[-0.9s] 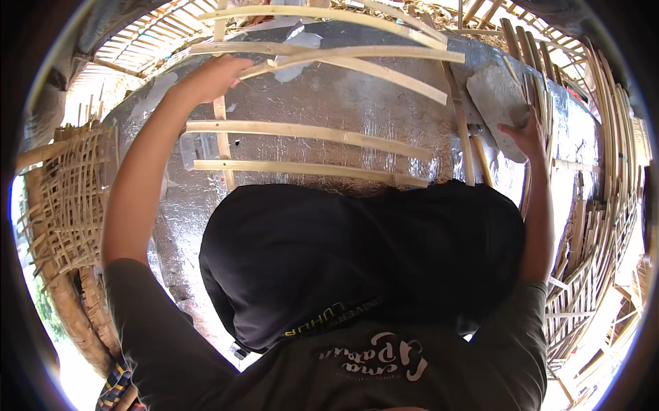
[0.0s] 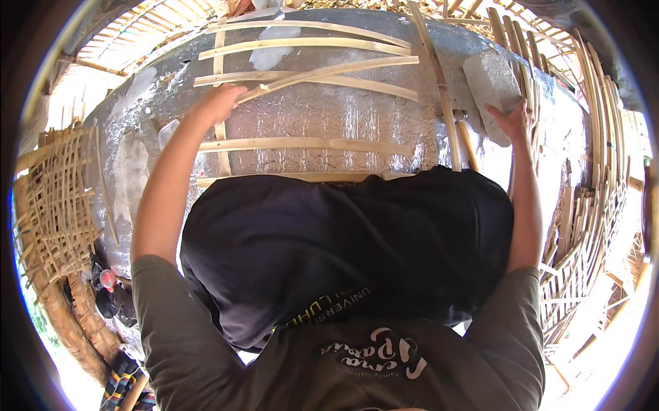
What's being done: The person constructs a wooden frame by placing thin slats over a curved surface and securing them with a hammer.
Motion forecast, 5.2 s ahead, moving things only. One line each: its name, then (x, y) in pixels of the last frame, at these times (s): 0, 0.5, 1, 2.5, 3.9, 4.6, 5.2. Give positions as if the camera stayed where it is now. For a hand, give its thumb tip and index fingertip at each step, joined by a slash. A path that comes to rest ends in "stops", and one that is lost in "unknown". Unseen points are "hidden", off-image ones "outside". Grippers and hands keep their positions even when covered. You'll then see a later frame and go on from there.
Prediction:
thin bamboo slat with a knot: (327, 71) (322, 72) (306, 97) (299, 102) stops
long darker bamboo strip: (441, 82) (441, 82) (441, 82) (441, 82) (441, 82) (431, 90) (424, 93)
left hand: (232, 105)/(243, 91) (235, 107)/(240, 88) (269, 101)/(281, 90) (278, 87)/(272, 64) (239, 117)/(246, 100) (187, 225)/(189, 217) (201, 174)/(207, 183)
right hand: (488, 108)/(524, 97) (488, 104)/(529, 91) (438, 90)/(453, 74) (396, 42)/(393, 35) (401, 140)/(399, 117) (422, 167)/(423, 151) (412, 163)/(414, 141)

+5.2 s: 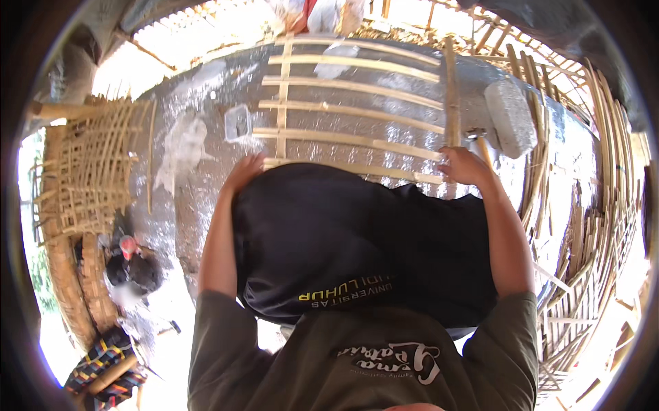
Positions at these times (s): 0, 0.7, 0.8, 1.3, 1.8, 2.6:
left hand: (262, 154)/(262, 165) (287, 160)/(278, 161) (287, 159)/(279, 162) (289, 159)/(281, 163) (255, 140)/(249, 139) (330, 161)/(329, 146)
right hand: (442, 169)/(444, 152) (426, 155)/(430, 129) (426, 153)/(431, 128) (421, 119)/(428, 110) (454, 141)/(458, 130) (448, 142)/(467, 130)

